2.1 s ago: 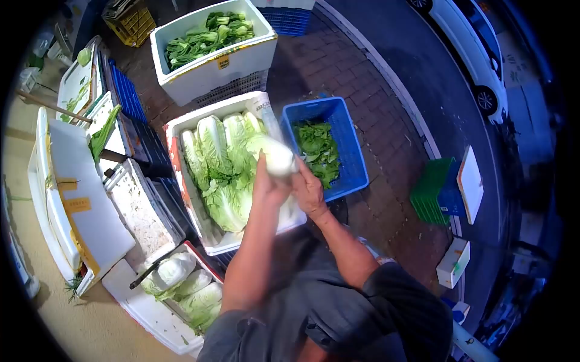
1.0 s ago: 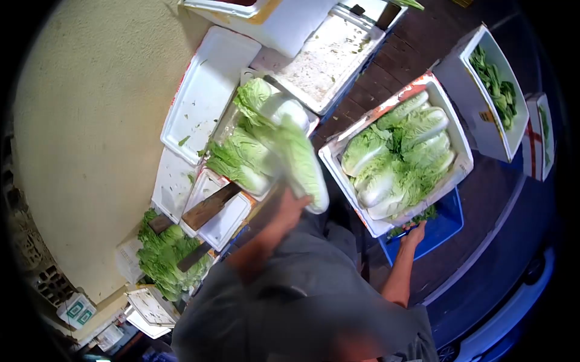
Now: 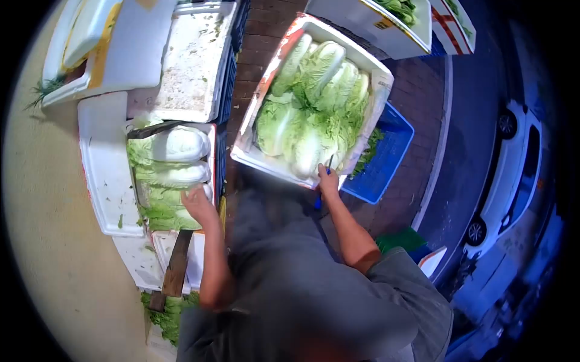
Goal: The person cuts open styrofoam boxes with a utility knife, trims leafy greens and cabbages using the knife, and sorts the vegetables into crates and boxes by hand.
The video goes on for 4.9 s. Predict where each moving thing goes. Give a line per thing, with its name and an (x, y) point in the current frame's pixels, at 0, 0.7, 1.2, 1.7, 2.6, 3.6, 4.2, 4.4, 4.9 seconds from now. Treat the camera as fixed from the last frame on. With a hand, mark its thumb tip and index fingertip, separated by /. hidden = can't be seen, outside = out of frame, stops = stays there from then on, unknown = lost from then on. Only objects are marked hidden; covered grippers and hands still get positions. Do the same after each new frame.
blue utility knife: (323, 186) (334, 187) (349, 163) (345, 164) (357, 162) (366, 183) (385, 167) (378, 169) (350, 175)
leafy napa cabbage: (306, 149) (313, 151) (320, 122) (339, 130) (349, 129) (375, 115) (370, 99) (368, 104) (339, 128)
left hand: (203, 182)/(192, 185) (315, 146)/(307, 151) (305, 114)/(321, 112) (318, 116)/(335, 118) (329, 116)/(345, 117) (362, 118)/(382, 112) (370, 109)/(392, 105) (359, 104)/(381, 104) (332, 133)/(320, 122)
right hand: (320, 164)/(320, 171) (340, 168)/(334, 167) (344, 163)/(350, 148) (339, 165)/(361, 142) (351, 162)/(373, 142) (373, 159)/(363, 153) (373, 167)/(380, 150) (370, 156)/(371, 144) (347, 159)/(342, 147)

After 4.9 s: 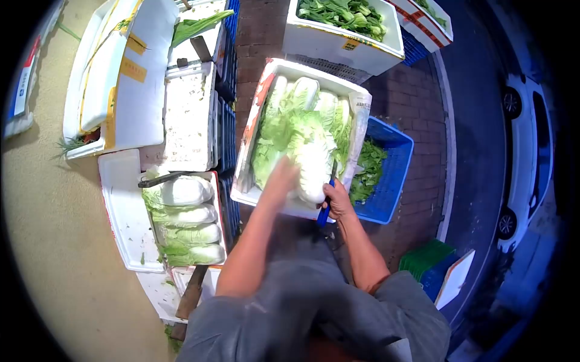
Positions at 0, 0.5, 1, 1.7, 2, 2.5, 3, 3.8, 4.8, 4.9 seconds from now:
blue utility knife: (327, 199) (317, 195) (322, 189) (381, 206) (365, 205) (342, 198) (341, 210) (362, 214) (323, 219) (322, 218)
leafy napa cabbage: (311, 158) (276, 164) (297, 163) (242, 187) (184, 251) (178, 232) (188, 235) stops
small cabbage leaf: hidden hidden hidden (408, 162) hidden hidden hidden (371, 179) stops
left hand: (296, 165)/(291, 157) (271, 170)/(281, 164) (283, 165)/(285, 156) (248, 204)/(242, 189) (196, 249)/(194, 249) (183, 226)/(183, 241) (214, 231)/(208, 228) (330, 195)/(309, 179) (316, 182)/(308, 181) (317, 181)/(308, 180)
right hand: (320, 185)/(317, 175) (301, 189)/(305, 182) (309, 185)/(315, 183) (393, 187)/(388, 192) (369, 176)/(370, 181) (337, 175)/(339, 179) (339, 189)/(340, 194) (383, 195)/(366, 199) (321, 199)/(326, 200) (320, 197)/(324, 199)

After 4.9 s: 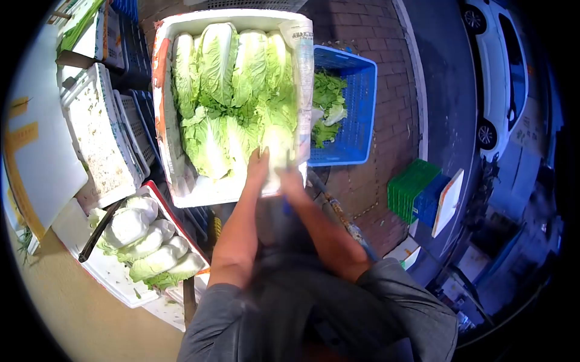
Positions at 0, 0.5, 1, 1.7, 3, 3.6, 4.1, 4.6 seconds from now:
blue utility knife: (287, 193) (280, 187) (263, 189) (317, 190) (358, 196) (313, 206) (302, 183) (282, 186)
pale napa cabbage: (276, 142) (271, 144) (234, 141) (266, 140) (298, 123) (285, 119) (233, 133) (223, 143)
broad cabbage leaf: hidden hidden hidden hidden (390, 144) (366, 136) stops
left hand: (267, 148)/(257, 147) (258, 146)/(261, 148) (226, 171)/(229, 159) (240, 168)/(263, 152) (291, 125)/(309, 116) (265, 143)/(287, 117) (196, 185)/(229, 122) (189, 144)/(217, 119)
right hand: (276, 169)/(282, 166) (269, 172)/(277, 168) (245, 196)/(255, 185) (316, 161)/(316, 159) (387, 170)/(381, 172) (325, 166)/(311, 165) (276, 206)/(303, 153) (277, 193)/(289, 157)

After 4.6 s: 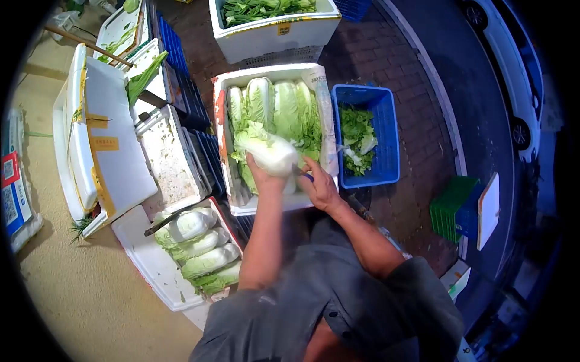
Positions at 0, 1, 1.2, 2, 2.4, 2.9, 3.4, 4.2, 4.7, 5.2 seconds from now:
blue utility knife: (305, 175) (329, 168) (341, 159) (357, 143) (352, 166) (371, 184) (355, 188) (325, 194) (310, 194) (283, 101)
pale napa cabbage: (267, 151) (301, 147) (307, 141) (323, 127) (279, 134) (217, 259) (211, 278) (217, 277) stops
ragged cabbage leaf: hidden hidden hidden (338, 123) (375, 105) (343, 157) hidden hidden hidden hidden
left hand: (246, 152)/(263, 139) (276, 138)/(294, 131) (283, 134)/(302, 125) (313, 132)/(323, 127) (279, 141)/(282, 135) (226, 261)/(222, 260) (211, 271)/(215, 287) (214, 282)/(213, 289) (251, 183)/(245, 188) (255, 179)/(244, 180)
right hand: (302, 179)/(308, 156) (319, 173)/(333, 140) (329, 164)/(338, 136) (348, 146)/(348, 150) (365, 135)/(360, 137) (362, 157)/(365, 163) (328, 157)/(332, 160) (308, 182)/(314, 184) (293, 181)/(297, 183) (267, 99)/(276, 92)

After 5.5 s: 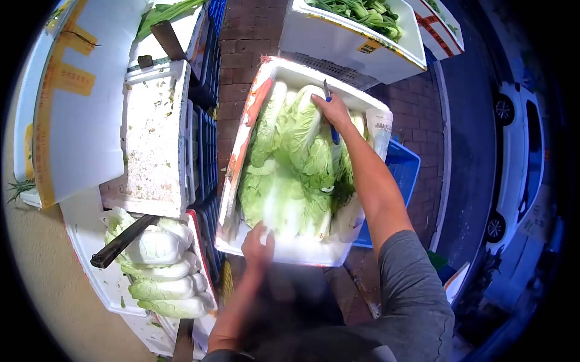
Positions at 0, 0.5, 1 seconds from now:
blue utility knife: (331, 114) (338, 143) (335, 246)
large green napa cabbage: (303, 122) (306, 140) (297, 203)
left hand: (269, 234)/(260, 223) (271, 212)/(271, 209) (282, 206)/(295, 203)
right hand: (315, 96)/(324, 103) (314, 146)/(338, 124) (318, 243)/(330, 222)

